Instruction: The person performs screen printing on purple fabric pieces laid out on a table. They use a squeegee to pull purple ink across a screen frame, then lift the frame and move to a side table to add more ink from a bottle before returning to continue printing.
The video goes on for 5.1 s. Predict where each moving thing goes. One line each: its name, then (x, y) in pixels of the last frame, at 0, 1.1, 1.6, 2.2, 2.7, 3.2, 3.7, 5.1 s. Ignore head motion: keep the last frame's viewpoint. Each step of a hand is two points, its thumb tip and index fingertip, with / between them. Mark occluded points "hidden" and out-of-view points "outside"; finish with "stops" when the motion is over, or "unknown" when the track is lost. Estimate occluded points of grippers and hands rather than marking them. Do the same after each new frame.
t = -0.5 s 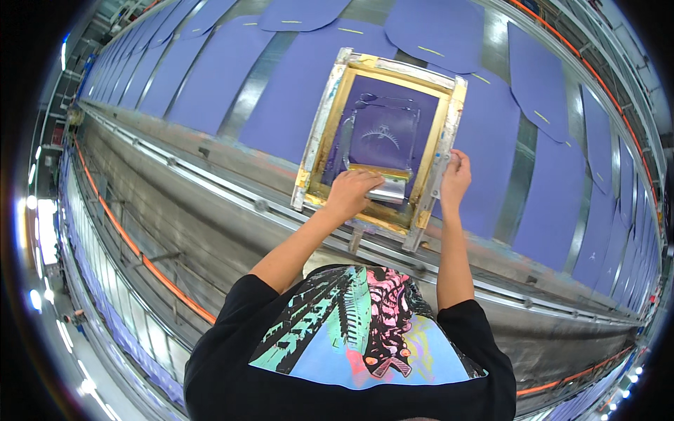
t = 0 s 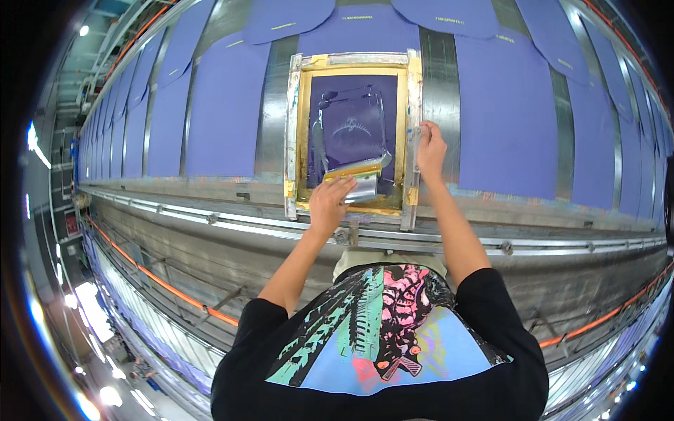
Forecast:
metal-handled squeegee: (354, 183) (349, 103) (351, 99) (353, 168) (361, 172) (351, 195) (356, 148) (354, 172)
left hand: (346, 200)/(355, 181) (338, 112)/(349, 100) (339, 109)/(349, 94) (343, 177)/(353, 163) (347, 186)/(358, 169) (338, 203)/(356, 193) (343, 155)/(357, 148) (344, 180)/(359, 169)

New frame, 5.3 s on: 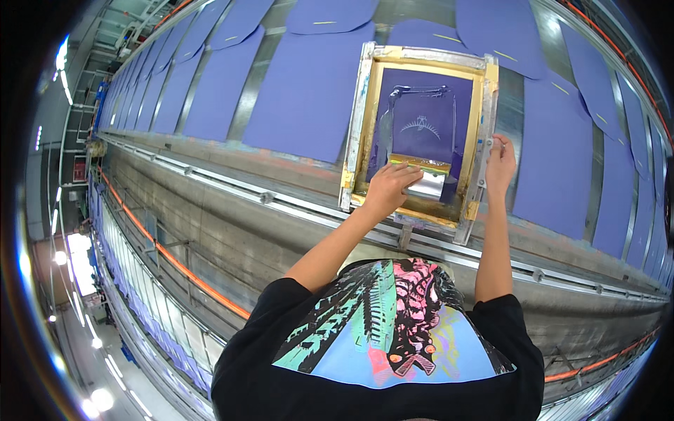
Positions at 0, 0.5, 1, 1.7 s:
screen printing frame: (419, 140) (323, 115) stops
metal-handled squeegee: (418, 178) (314, 151) (301, 173) (315, 145)
left hand: (404, 190)/(421, 173) (298, 161)/(313, 147) (286, 186)/(302, 172) (302, 150)/(317, 142)
right hand: (496, 141)/(493, 138) (384, 117)/(385, 116) (384, 121)/(384, 118) (390, 121)/(391, 119)

